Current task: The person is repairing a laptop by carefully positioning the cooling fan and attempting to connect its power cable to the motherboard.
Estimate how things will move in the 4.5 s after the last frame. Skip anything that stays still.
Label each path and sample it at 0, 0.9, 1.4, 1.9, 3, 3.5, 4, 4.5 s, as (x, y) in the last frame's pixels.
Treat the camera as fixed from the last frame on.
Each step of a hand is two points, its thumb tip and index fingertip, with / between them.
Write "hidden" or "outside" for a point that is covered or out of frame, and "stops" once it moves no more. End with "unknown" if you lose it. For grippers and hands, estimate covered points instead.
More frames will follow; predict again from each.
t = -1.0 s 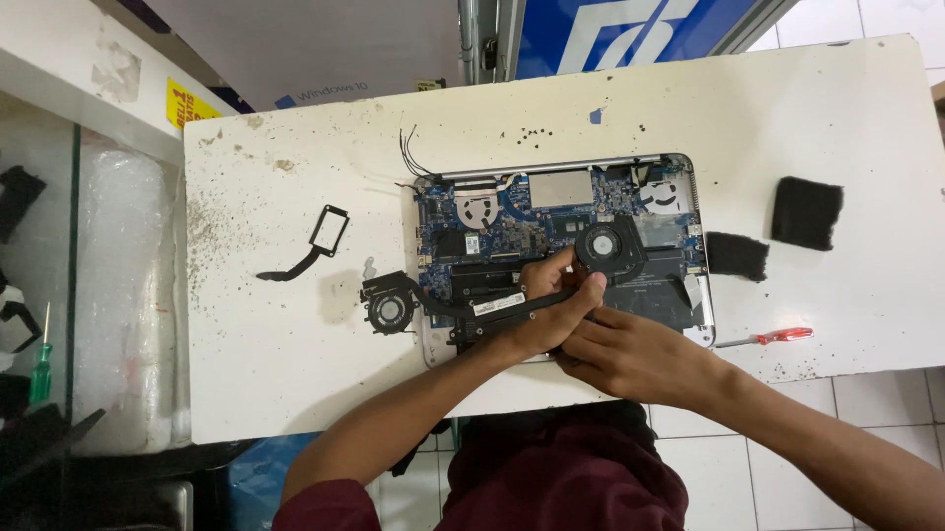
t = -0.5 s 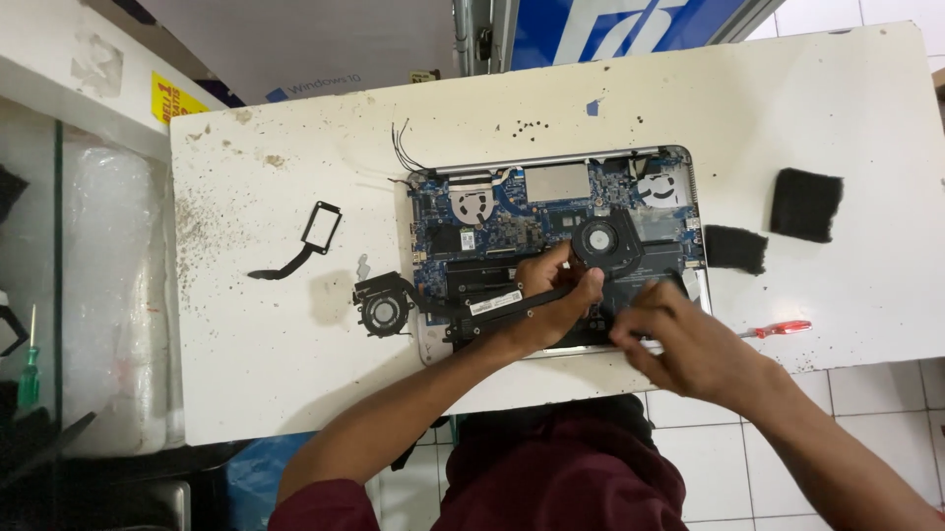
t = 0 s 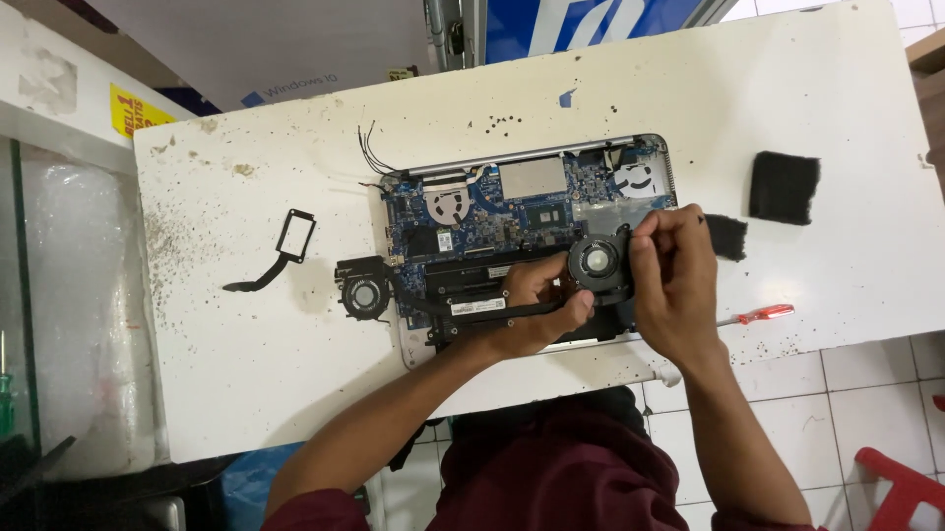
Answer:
black dual-fan heatsink assembly: (478, 307) (475, 310) (465, 309) (467, 310) (472, 305) (472, 290) (463, 282) (464, 286)
small black screwdriver: (672, 226) (664, 259) (649, 268) hidden (794, 243) stops
left hand: (596, 290)/(592, 293) (585, 289)/(598, 266) (570, 267)/(569, 270) (572, 267)/(572, 266) (580, 278)/(589, 263) (592, 282)/(564, 295) (578, 273)/(565, 294) (566, 275)/(572, 281)
right hand: (641, 237)/(640, 234) (678, 241)/(639, 255) (638, 269)/(630, 269) (640, 280)/(624, 272) (720, 246)/(696, 226) (589, 272)/(577, 273) (582, 263)/(564, 261) (578, 255)/(568, 257)

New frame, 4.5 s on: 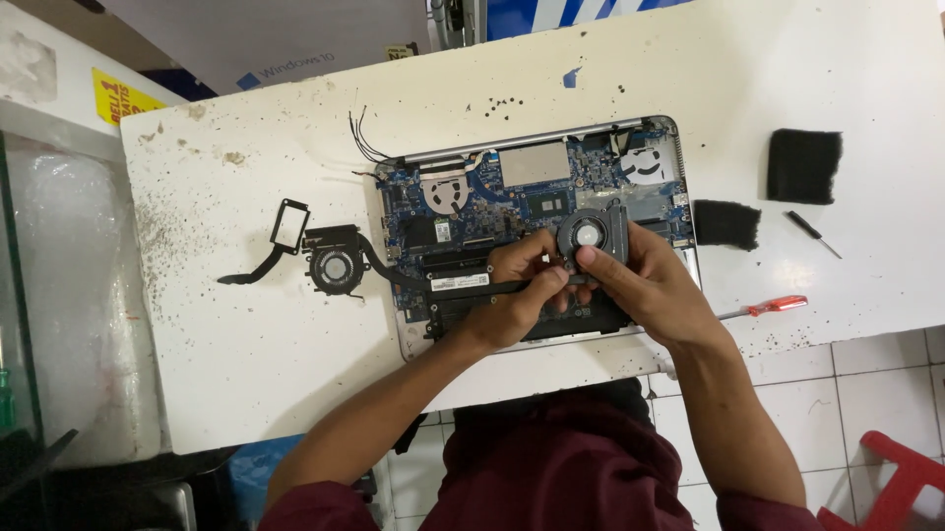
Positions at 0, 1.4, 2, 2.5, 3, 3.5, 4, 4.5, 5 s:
left hand: (567, 271)/(573, 277) (559, 252)/(561, 264) (553, 248)/(565, 263) (549, 254)/(552, 271) stops
right hand: (579, 251)/(568, 252) (600, 262)/(608, 261) (575, 246)/(570, 245) (554, 244)/(548, 240) (548, 246)/(545, 240) (545, 246)/(546, 234) (549, 251)/(555, 232) (547, 256)/(554, 233) (571, 230)/(600, 186)

